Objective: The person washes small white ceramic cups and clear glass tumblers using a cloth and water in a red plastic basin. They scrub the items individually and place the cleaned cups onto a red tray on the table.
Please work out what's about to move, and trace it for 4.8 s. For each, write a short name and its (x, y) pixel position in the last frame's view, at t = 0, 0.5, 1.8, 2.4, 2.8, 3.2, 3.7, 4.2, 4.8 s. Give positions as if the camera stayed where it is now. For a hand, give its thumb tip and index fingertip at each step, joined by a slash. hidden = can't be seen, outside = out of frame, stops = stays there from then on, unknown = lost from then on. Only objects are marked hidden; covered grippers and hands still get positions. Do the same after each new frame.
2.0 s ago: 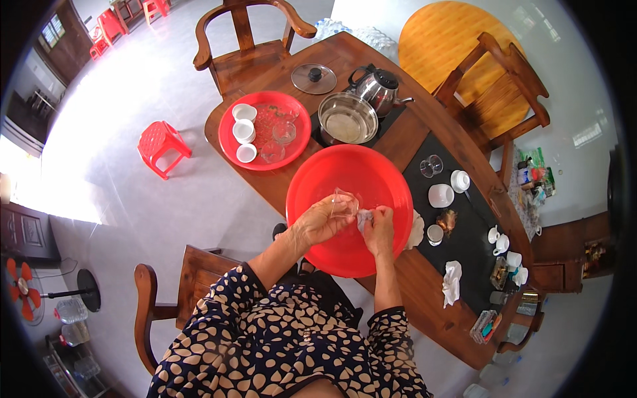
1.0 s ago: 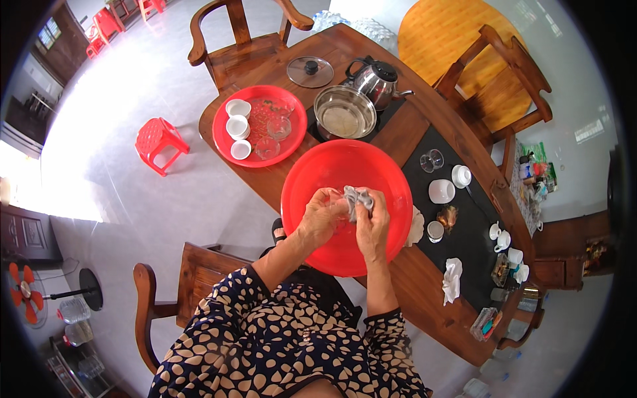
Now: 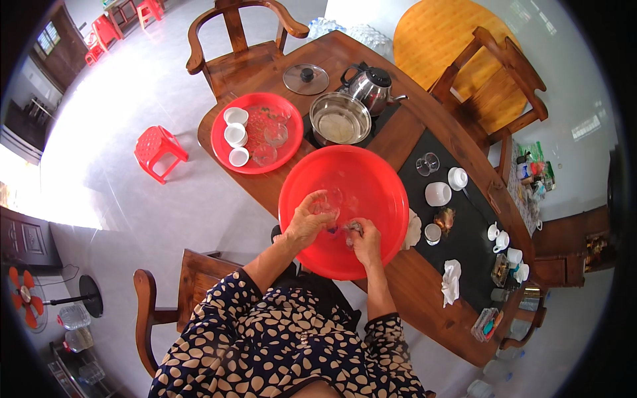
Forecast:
grey wash cloth: (353, 231) (354, 202) (337, 225) (353, 216) (338, 236) (344, 241) (344, 241) (344, 241) (339, 237)
clear glass tumbler: (327, 203) (339, 211) (340, 200) (339, 215) (341, 217) (339, 217) (261, 158) stops
left hand: (335, 214)/(328, 193) (347, 224)/(348, 194) (320, 189)/(344, 196) (325, 200)/(350, 207) (330, 203)/(341, 205) (347, 220)/(340, 201) (277, 166)/(261, 146) (274, 169)/(259, 144) (340, 213)/(335, 204)
right hand: (354, 229)/(354, 222) (358, 201)/(353, 194) (337, 233)/(339, 220) (360, 218)/(358, 209) (343, 237)/(344, 221) (344, 231)/(349, 206) (336, 210)/(334, 204) (353, 212)/(351, 209) (339, 246)/(335, 235)

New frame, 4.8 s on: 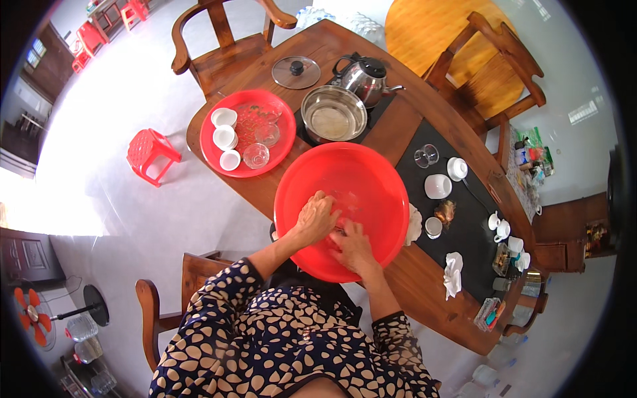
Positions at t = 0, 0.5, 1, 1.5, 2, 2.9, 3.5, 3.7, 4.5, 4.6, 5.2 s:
grey wash cloth: (338, 237) (358, 213) (355, 191) (349, 198) (348, 214) (351, 211) (343, 201) (332, 218) (351, 216) (347, 212) (343, 216)
clear glass tumbler: hidden (337, 206) (350, 207) (346, 212) (332, 208) (335, 214) (334, 216) (329, 218) (332, 211) (336, 212) (337, 214)
left hand: (338, 213)/(332, 204) (340, 212)/(342, 209) (345, 217)/(348, 218) (341, 216)/(341, 220) (322, 196)/(331, 195) (327, 194)/(332, 203) (335, 206)/(350, 204) (326, 201)/(342, 205) (317, 193)/(330, 203) (321, 193)/(334, 206) (343, 197)/(340, 209)
right hand: (338, 246)/(334, 235) (357, 225)/(363, 205) (363, 197)/(361, 186) (362, 200)/(351, 192) (347, 223)/(350, 207) (354, 216)/(355, 208) (346, 213)/(352, 200) (339, 232)/(346, 216) (352, 224)/(349, 211) (351, 222)/(349, 207) (348, 220)/(342, 208)

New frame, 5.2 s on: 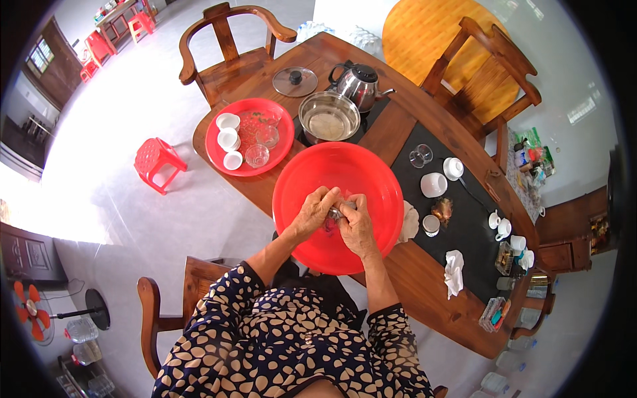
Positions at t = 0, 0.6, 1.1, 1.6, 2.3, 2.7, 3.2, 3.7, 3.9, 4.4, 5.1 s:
grey wash cloth: (339, 211) (360, 212) (336, 205) (349, 192) (350, 228) (352, 230) (327, 227) (327, 227) (327, 227) (327, 227) (333, 241)
clear glass tumbler: (332, 207) (328, 208) (329, 214) (333, 206) (346, 194) (341, 215) (276, 163) (261, 158) (258, 156) stops
clear glass tumbler: (420, 156) (420, 156) (420, 156) (420, 156) (420, 156) (420, 156) (420, 156) (420, 156) (420, 156) (419, 156) (367, 180)
left hand: (337, 190)/(336, 203) (322, 192)/(327, 199) (326, 193)/(336, 198) (335, 202)/(335, 196) (354, 207)/(350, 182) (348, 225)/(346, 197) (284, 177)/(267, 153) (263, 173)/(251, 152) (264, 172)/(248, 148) (320, 218)/(325, 192) (337, 226)/(334, 220)
right hand: (343, 214)/(337, 203) (361, 218)/(361, 207) (339, 213)/(340, 198) (349, 190)/(346, 183) (348, 217)/(343, 217) (354, 227)/(351, 206) (294, 179)/(285, 165) (277, 171)/(270, 160) (288, 164)/(282, 147) (413, 165)/(426, 146) (369, 193)/(380, 159)

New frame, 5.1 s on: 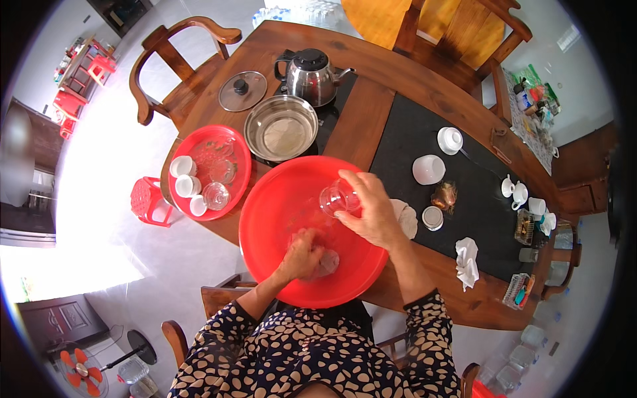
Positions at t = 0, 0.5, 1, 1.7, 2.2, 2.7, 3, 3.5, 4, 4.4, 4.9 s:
grey wash cloth: (322, 262) (315, 264) (309, 231) (310, 223) (326, 221) (339, 209) (332, 224) (308, 211) (335, 223) (317, 255) (312, 248)
clear glass tumbler: (337, 199) (299, 215) (318, 212) (309, 226) (318, 235) (316, 231) (305, 224) (310, 230) (297, 222) (308, 234) (309, 230)
left hand: (323, 245)/(320, 237) (294, 212)/(300, 210) (314, 225)/(320, 222) (315, 233)/(320, 230) (322, 250)/(327, 246) (307, 237)/(313, 238) (295, 220)/(303, 219) (303, 226)/(314, 228) (287, 212)/(290, 225) (301, 219)/(302, 230) (304, 225)/(299, 226)
right hand: (344, 212)/(347, 171) (313, 250)/(315, 233) (321, 235)/(314, 221) (317, 231)/(314, 213) (330, 220)/(328, 211) (340, 204)/(343, 199) (331, 232)/(333, 213) (317, 210)/(311, 198) (336, 224)/(337, 212) (316, 242)/(309, 234) (316, 244)/(306, 232)

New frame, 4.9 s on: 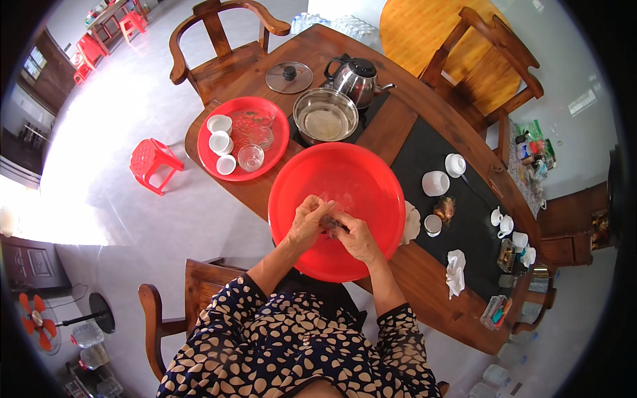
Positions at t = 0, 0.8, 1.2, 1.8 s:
grey wash cloth: (332, 225) (357, 212) (322, 204) (349, 208)
clear glass tumbler: (331, 208) (315, 205) (315, 210) (330, 208)
left hand: (329, 203)/(322, 204) (324, 199)/(309, 193) (318, 197)/(324, 196) (333, 205)/(326, 194)
right hand: (335, 222)/(329, 210) (361, 211)/(358, 203) (328, 218)/(329, 202) (355, 209)/(355, 202)

